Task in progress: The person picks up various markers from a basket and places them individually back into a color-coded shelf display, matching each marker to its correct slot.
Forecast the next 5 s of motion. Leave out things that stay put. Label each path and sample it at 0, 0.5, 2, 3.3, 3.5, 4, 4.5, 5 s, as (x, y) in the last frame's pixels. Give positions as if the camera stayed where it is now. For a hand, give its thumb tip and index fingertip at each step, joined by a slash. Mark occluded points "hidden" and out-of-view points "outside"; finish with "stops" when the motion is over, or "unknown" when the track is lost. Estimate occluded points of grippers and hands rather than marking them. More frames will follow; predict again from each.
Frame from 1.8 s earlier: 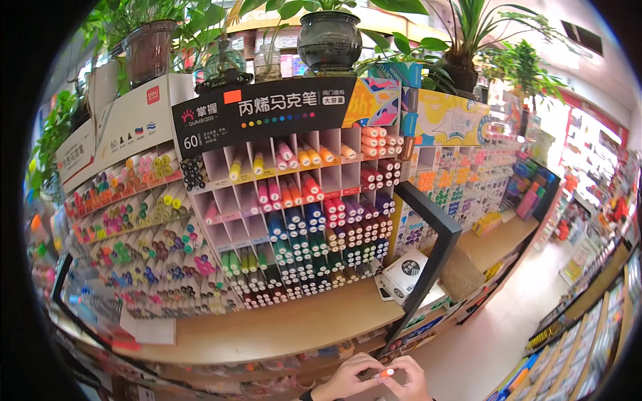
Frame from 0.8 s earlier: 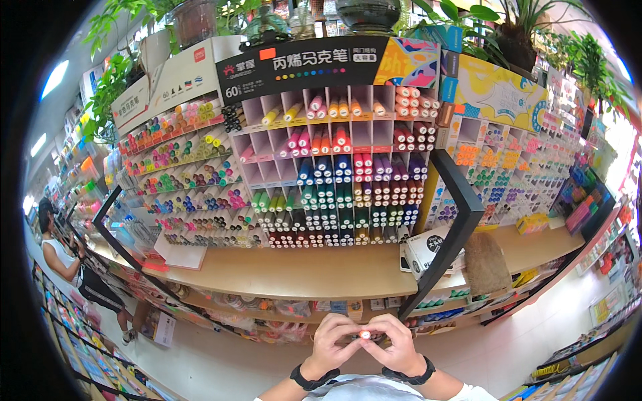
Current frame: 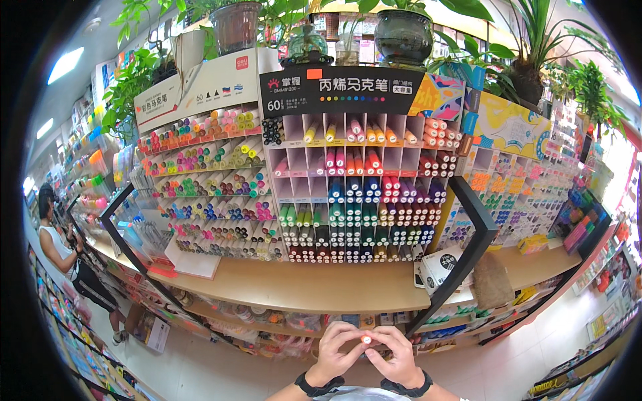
white marker with orange cap: (366, 340) (362, 341) (366, 224) (348, 162) (348, 159) (347, 161) (347, 161) hidden
left hand: (367, 343)/(363, 332) (364, 344)/(361, 334) (378, 267)/(376, 233) (366, 201)/(351, 166) (365, 201)/(354, 167) (374, 218)/(366, 184) (414, 295)/(414, 268) (456, 378)/(461, 379)
right hand: (366, 351)/(368, 333) (364, 352)/(365, 335) (372, 270)/(379, 248) (357, 166)/(357, 156) (357, 165)/(357, 156) (368, 168)/(368, 158) (409, 274)/(412, 257) (442, 374)/(450, 358)

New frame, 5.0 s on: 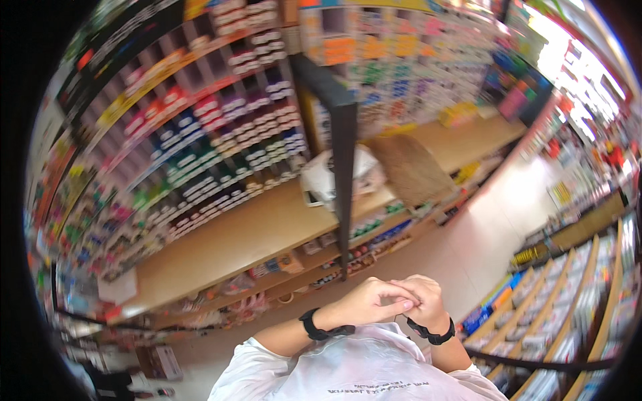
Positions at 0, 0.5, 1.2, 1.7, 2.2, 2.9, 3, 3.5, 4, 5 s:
left hand: (408, 307)/(416, 304) (400, 313)/(416, 304) outside outside outside outside outside stops
right hand: (391, 301)/(393, 282) (402, 345)/(419, 327) (304, 400)/outside outside outside outside outside outside outside outside

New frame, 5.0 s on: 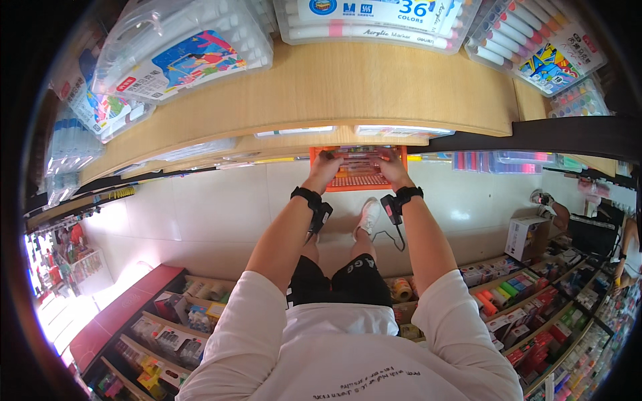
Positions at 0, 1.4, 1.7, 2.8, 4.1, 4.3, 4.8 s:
white marker with orange cap: hidden (363, 268) (370, 272) (386, 226) (378, 307) (409, 330) (422, 323)
left hand: (343, 161)/(339, 155) (310, 308)/(290, 298) (339, 319)/(321, 307) (348, 264)/(330, 267) (375, 303)/(374, 292) (392, 303)/(394, 292) (386, 300)/(394, 300)
right hand: (370, 159)/(373, 151) (430, 241)/(419, 224) (416, 244)/(402, 224) (387, 267)/(384, 258) (412, 335)/(429, 324) (416, 359)/(441, 358) (439, 335)/(461, 337)

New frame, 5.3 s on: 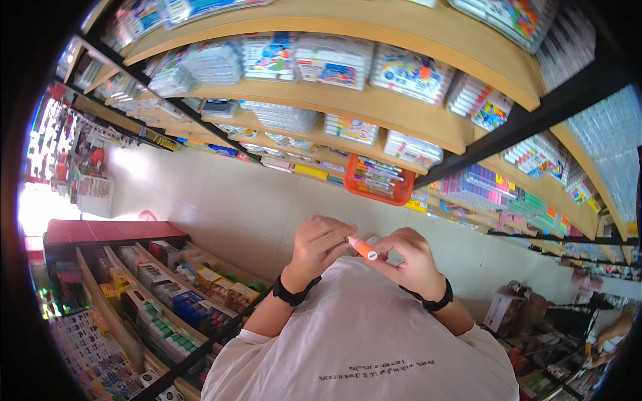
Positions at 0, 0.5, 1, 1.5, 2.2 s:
white marker with orange cap: (360, 247) (253, 245) (179, 283) (167, 295) (193, 339)
left hand: (352, 244)/(354, 230) (253, 247)/(241, 236) (190, 290)/(181, 289) (175, 299)/(170, 301) (203, 337)/(202, 342)
right hand: (367, 260)/(376, 248) (245, 252)/(235, 240) (188, 289)/(162, 274) (171, 293)/(156, 289) (196, 341)/(191, 341)

